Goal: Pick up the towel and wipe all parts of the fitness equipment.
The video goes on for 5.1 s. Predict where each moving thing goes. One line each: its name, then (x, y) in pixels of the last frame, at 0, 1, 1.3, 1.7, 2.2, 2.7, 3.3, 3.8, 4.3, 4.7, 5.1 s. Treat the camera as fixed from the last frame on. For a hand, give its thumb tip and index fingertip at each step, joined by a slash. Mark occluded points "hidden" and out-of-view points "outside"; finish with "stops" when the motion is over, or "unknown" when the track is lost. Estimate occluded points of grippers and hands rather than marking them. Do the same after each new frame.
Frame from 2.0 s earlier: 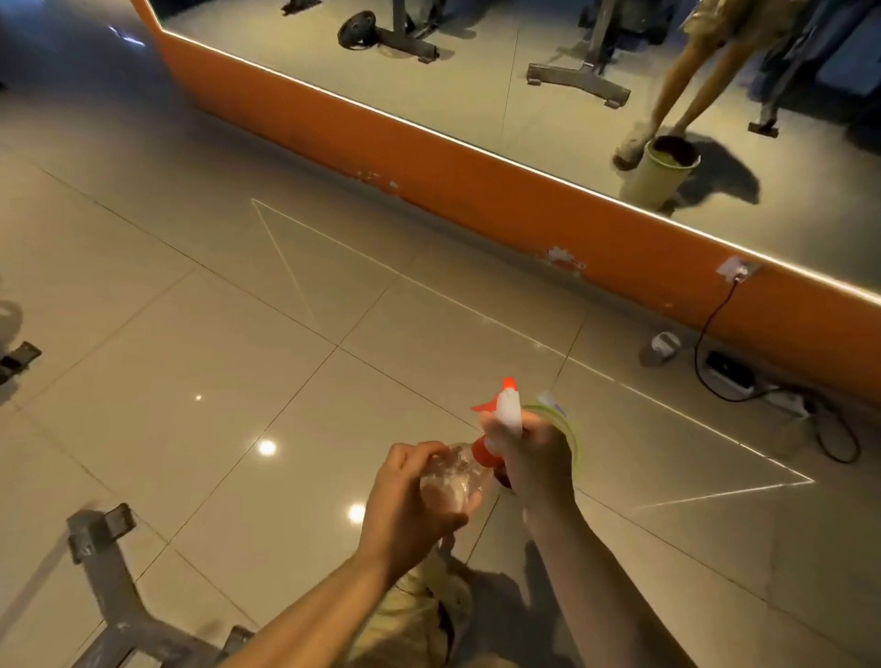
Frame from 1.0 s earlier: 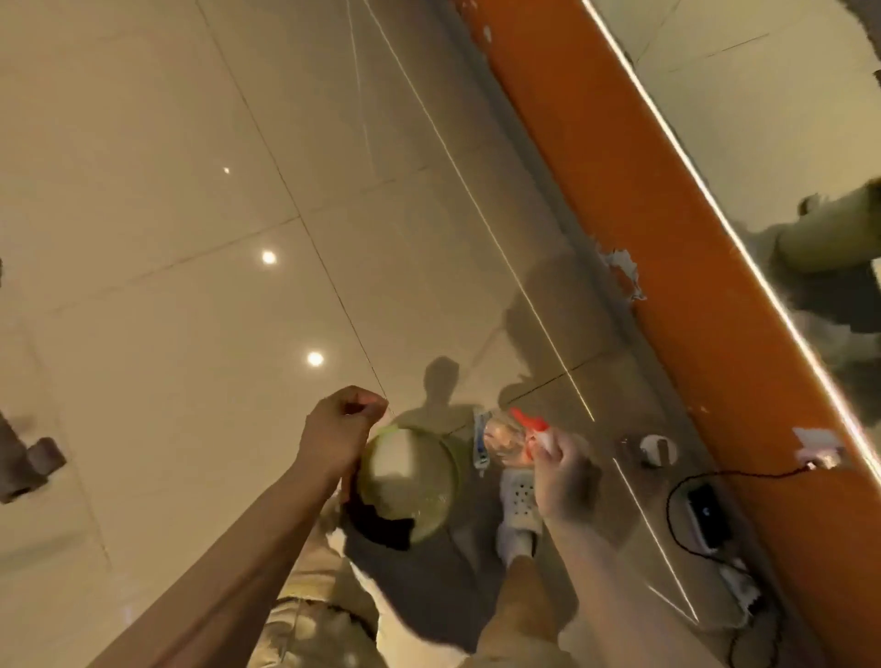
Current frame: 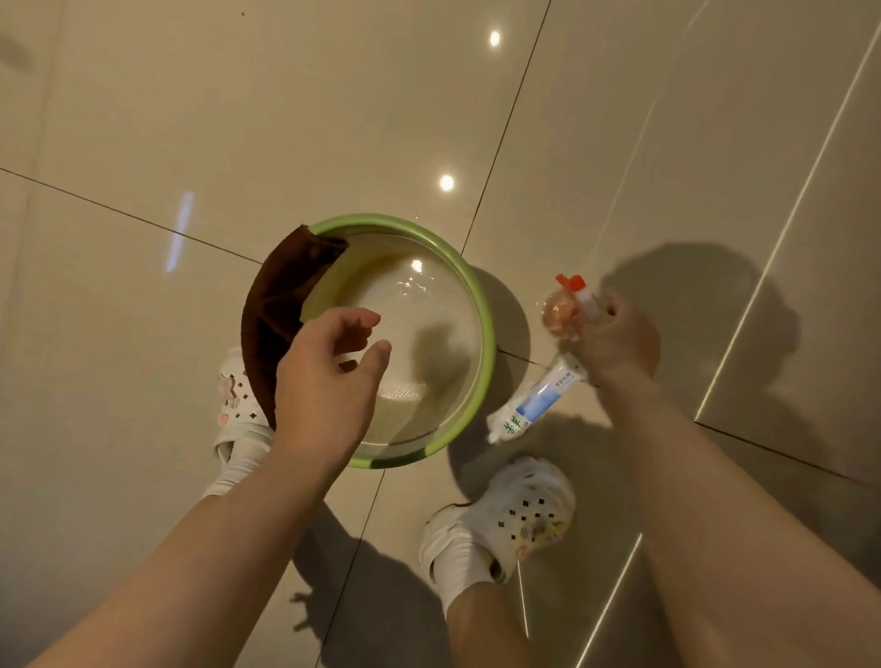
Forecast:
dark reddish-brown towel: (278, 310) (284, 312) (115, 310) hidden hidden hidden hidden hidden hidden hidden hidden
left hand: (381, 337)/(376, 316) (159, 350)/(164, 336) outside unknown
right hand: (583, 300)/(591, 296) (274, 418)/(287, 402) (87, 398)/(115, 377) unknown

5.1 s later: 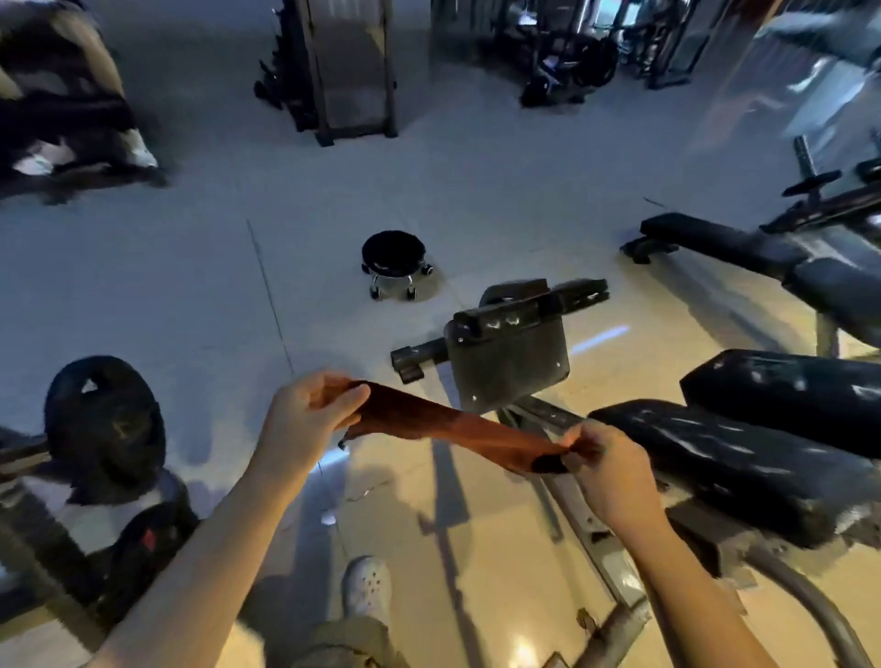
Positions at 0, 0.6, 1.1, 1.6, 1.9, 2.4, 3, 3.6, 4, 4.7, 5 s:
dark reddish-brown towel: (452, 428) (404, 220) (422, 136) (437, 104) (464, 115) (496, 120) (522, 187) (496, 257) (475, 243) (465, 231) (482, 239)
left hand: (361, 390)/(359, 388) (340, 191)/(338, 184) (378, 114)/(379, 108) (429, 85)/(429, 81) (465, 97)/(467, 97) (492, 98)/(495, 89) (543, 174)/(543, 167) (524, 248)/(521, 245) (509, 222)/(497, 222) (498, 210)/(497, 207) (513, 222)/(517, 220)
right hand: (566, 456)/(561, 450) (479, 229)/(479, 215) (474, 144)/(476, 131) (467, 116)/(468, 109) (488, 124)/(490, 117) (515, 148)/(517, 145) (496, 213)/(501, 204) (496, 272)/(497, 264) (467, 254)/(469, 250) (455, 235)/(454, 239) (469, 241)/(467, 248)

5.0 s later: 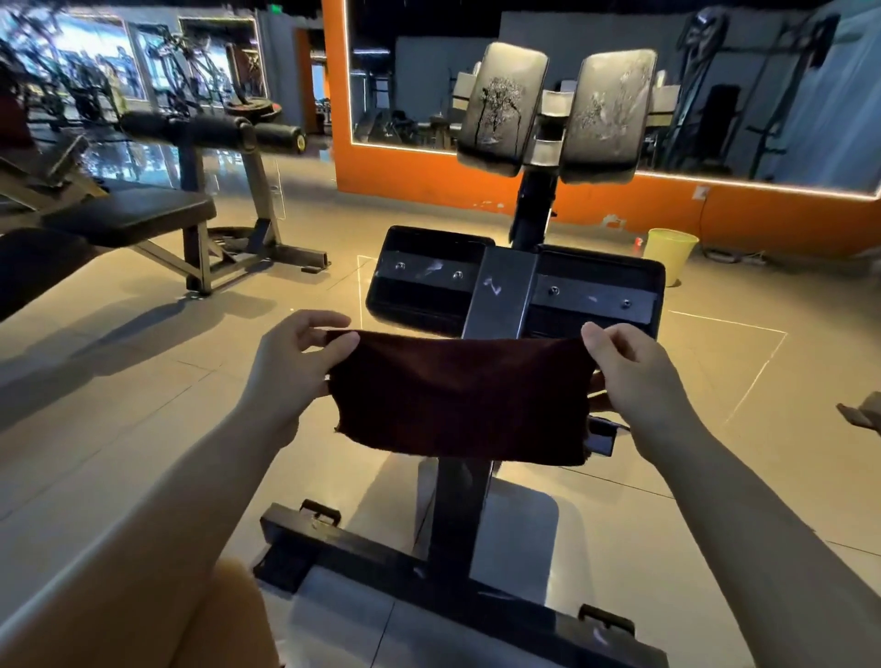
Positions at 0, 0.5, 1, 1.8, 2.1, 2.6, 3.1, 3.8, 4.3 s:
dark reddish-brown towel: (463, 397) (442, 413) (408, 421) (383, 445) (400, 454) (406, 464) (408, 451) (397, 469) (442, 475)
left hand: (352, 333)/(352, 316) (320, 342)/(320, 334) (299, 342)/(295, 343) (370, 370)/(400, 371) (379, 389)/(402, 383) (376, 404)/(364, 371) (366, 414)/(363, 402) (355, 421)/(363, 411) (383, 432)/(375, 427)
right hand: (588, 324)/(577, 353) (582, 326)/(567, 361) (528, 363)/(522, 385) (391, 367)/(395, 372) (402, 387)/(396, 380) (418, 382)/(385, 378) (444, 395)/(429, 405) (450, 405)/(436, 409) (485, 392)/(469, 387)

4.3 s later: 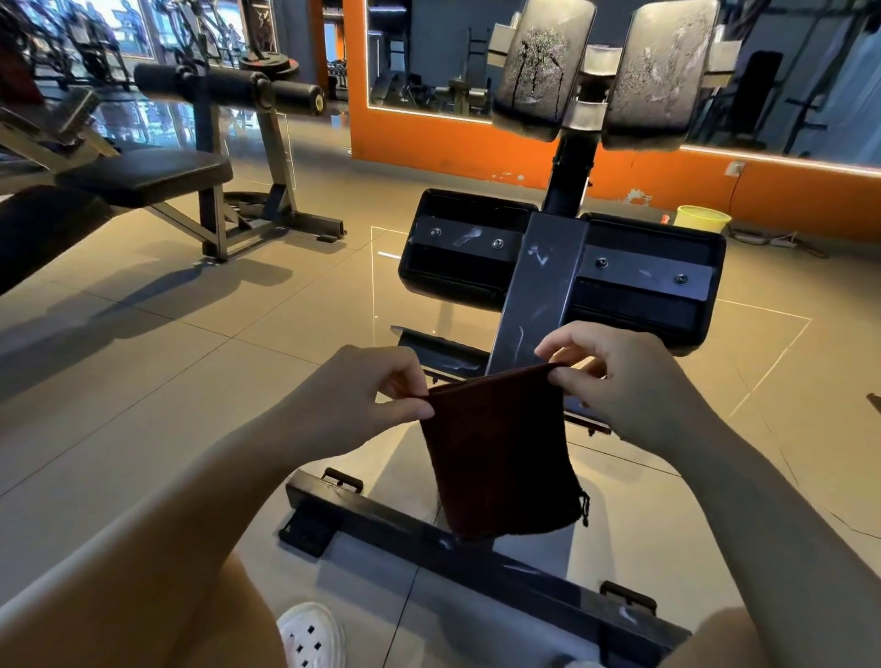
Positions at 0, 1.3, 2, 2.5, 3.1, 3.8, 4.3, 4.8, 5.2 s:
dark reddish-brown towel: (501, 452) (439, 273) (390, 190) (499, 256) (518, 293) (522, 297) (542, 249) (520, 303) (547, 237)
left hand: (436, 404)/(429, 399) (402, 267)/(421, 247) (332, 207)/(353, 161) (389, 241)/(410, 208) (412, 258)/(445, 214) (400, 259)/(442, 200) stops
right hand: (546, 366)/(532, 359) (432, 277)/(477, 239) (396, 217)/(447, 151) (487, 244)/(544, 221) (498, 290)/(546, 274) (503, 296)/(547, 276) (523, 228)/(574, 210) (500, 303)/(542, 281) (531, 217)/(575, 193)

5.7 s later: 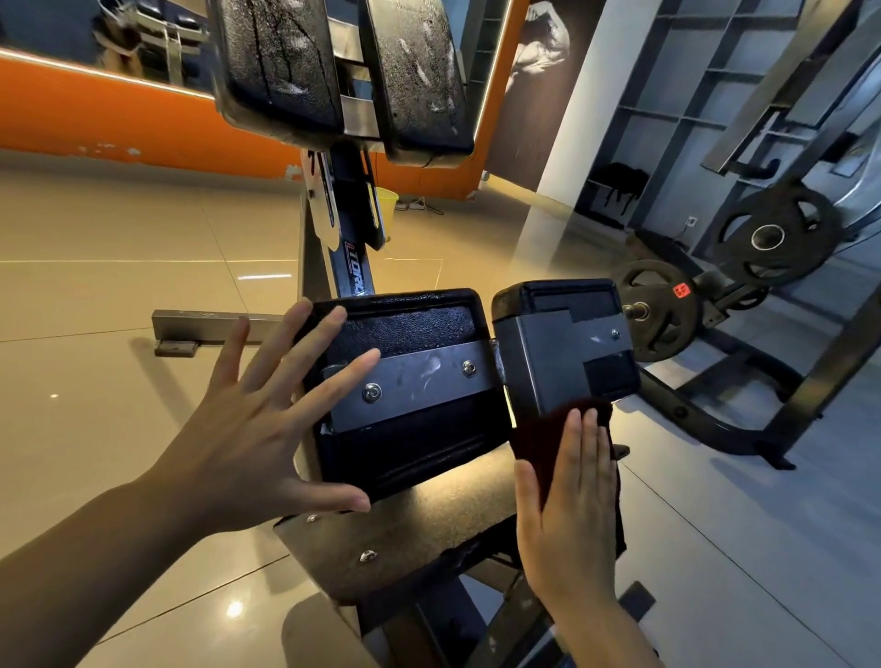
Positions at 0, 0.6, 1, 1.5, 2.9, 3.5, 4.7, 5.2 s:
dark reddish-brown towel: (562, 461) (542, 373) (560, 433) (538, 374) (548, 413) (562, 583) (535, 626) (557, 577)
left hand: (380, 492)/(376, 350) (401, 478)/(400, 348) (411, 473)/(416, 368) (411, 459)/(410, 349) (447, 530)/(430, 449) (468, 587)/(452, 506) outside outside/(463, 665)
right hand: (524, 461)/(574, 408) (510, 374)/(552, 326) (516, 424)/(561, 375) (504, 366)/(552, 313) (519, 408)/(570, 354) (527, 588)/(592, 551) (516, 609)/(580, 591) (531, 565)/(603, 546)

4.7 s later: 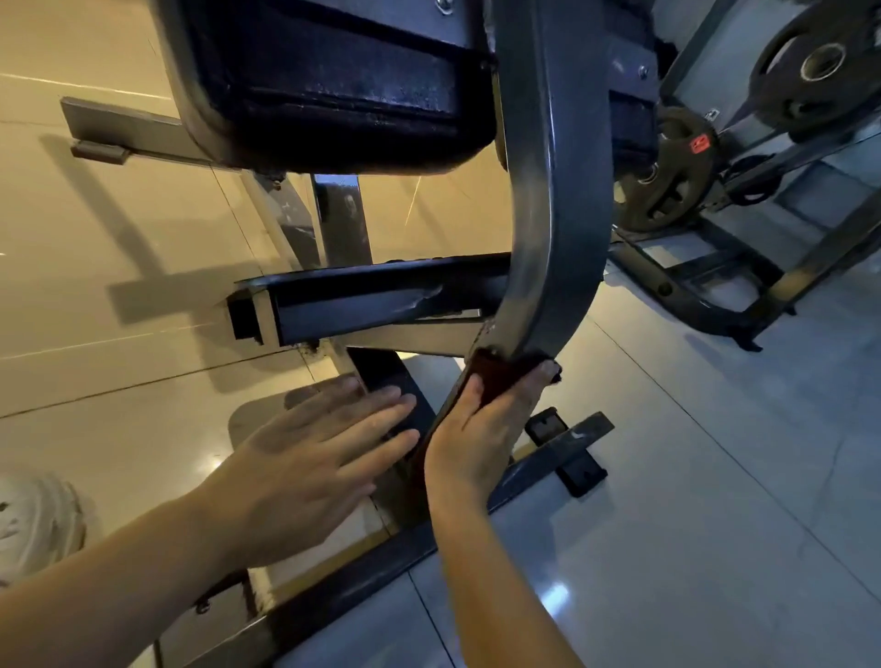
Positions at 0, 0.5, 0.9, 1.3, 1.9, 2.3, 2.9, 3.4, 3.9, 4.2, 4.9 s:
dark reddish-brown towel: (496, 386) (529, 328) (485, 408) (548, 262) (512, 334) (491, 377) (507, 382) (471, 421) (512, 353) (458, 440) (471, 422)
left hand: (371, 475)/(401, 423) (386, 458)/(409, 411) (345, 376)/(377, 282) (340, 362)/(370, 284) (344, 359)/(376, 294) (344, 367)/(379, 296) (342, 364)/(371, 290) (336, 349)/(372, 283) (335, 354)/(374, 286) (323, 357)/(362, 288) (299, 546)/(366, 482)
right hand: (476, 369)/(552, 352) (499, 311)/(587, 297) (462, 389)/(537, 375) (527, 229)/(611, 200) unknown

